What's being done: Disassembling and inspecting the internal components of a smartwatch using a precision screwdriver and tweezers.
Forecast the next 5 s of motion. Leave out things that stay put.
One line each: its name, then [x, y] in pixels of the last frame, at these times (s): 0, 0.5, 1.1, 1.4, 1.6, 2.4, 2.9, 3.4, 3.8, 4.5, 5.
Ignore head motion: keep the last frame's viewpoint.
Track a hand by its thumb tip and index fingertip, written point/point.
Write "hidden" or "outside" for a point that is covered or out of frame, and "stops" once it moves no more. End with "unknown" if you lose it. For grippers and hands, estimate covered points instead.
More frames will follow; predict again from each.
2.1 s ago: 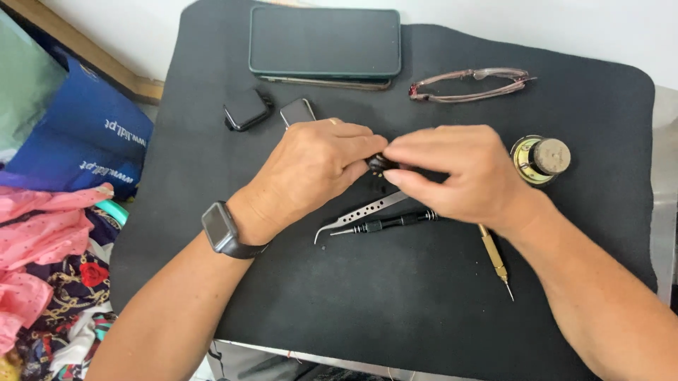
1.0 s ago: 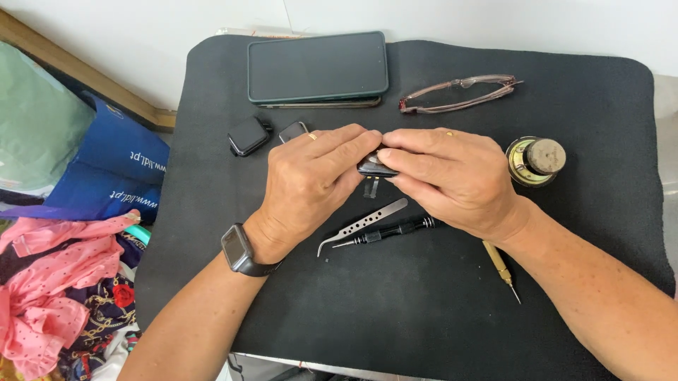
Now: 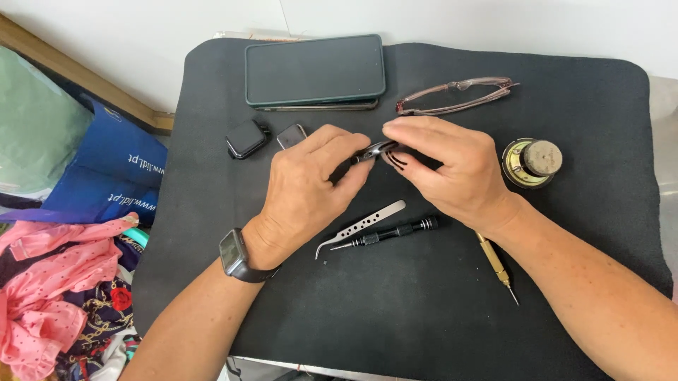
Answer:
opened smartwatch part with exposed internals: [375, 151] [376, 154] [379, 161] [383, 161] [383, 161] [379, 143] [391, 154] [393, 154] [382, 155] [395, 158] [394, 149]
black smartwatch body: [247, 139] [247, 139] [247, 139] [247, 139] [247, 139] [247, 139] [247, 139] [267, 124] [340, 151] stops
left hand: [363, 159]/[370, 142] [364, 164]/[375, 146] [372, 166]/[383, 144] [372, 161]/[379, 145] [370, 158]/[379, 147] [367, 155]/[372, 131] [230, 116]/[218, 96] [271, 149]/[278, 98] [331, 170]/[355, 127] [333, 172]/[351, 131] [326, 164]/[355, 130]
right hand: [392, 146]/[382, 134] [388, 154]/[378, 139] [399, 156]/[380, 144] [396, 155]/[384, 141] [394, 155]/[382, 142] [401, 141]/[388, 126] [407, 140]/[396, 136] [414, 129]/[406, 126] [385, 167]/[387, 138] [396, 177]/[398, 148] [404, 148]/[402, 137]

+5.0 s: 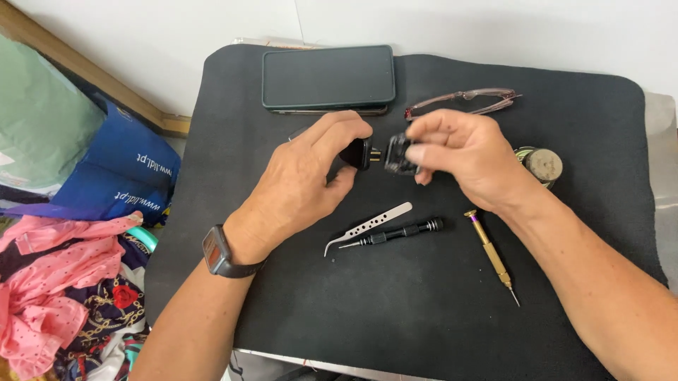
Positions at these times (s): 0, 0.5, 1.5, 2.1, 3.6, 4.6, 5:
opened smartwatch part with exposed internals: [400, 155] [418, 153] [418, 152] [420, 148] [414, 153] stops
black smartwatch body: [356, 152] [380, 165] [384, 170] [379, 171] [387, 177] [382, 169] [383, 170]
left hand: [336, 166]/[366, 135] [377, 180]/[385, 138] [385, 186]/[390, 143] [377, 185]/[386, 149] [392, 193]/[396, 156] [390, 184]/[393, 145] [388, 181]/[393, 144]
right hand: [410, 153]/[409, 144] [422, 138]/[403, 132] [422, 137]/[405, 134] [425, 133]/[409, 130] [419, 138]/[400, 133] [417, 137]/[400, 132] [415, 139]/[395, 135]

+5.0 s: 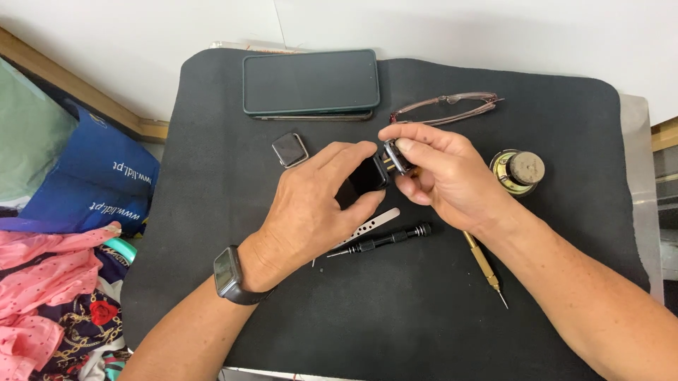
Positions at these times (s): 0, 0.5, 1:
right hand: [400, 143]/[379, 139] [394, 147]/[369, 148] [397, 147]/[376, 146]

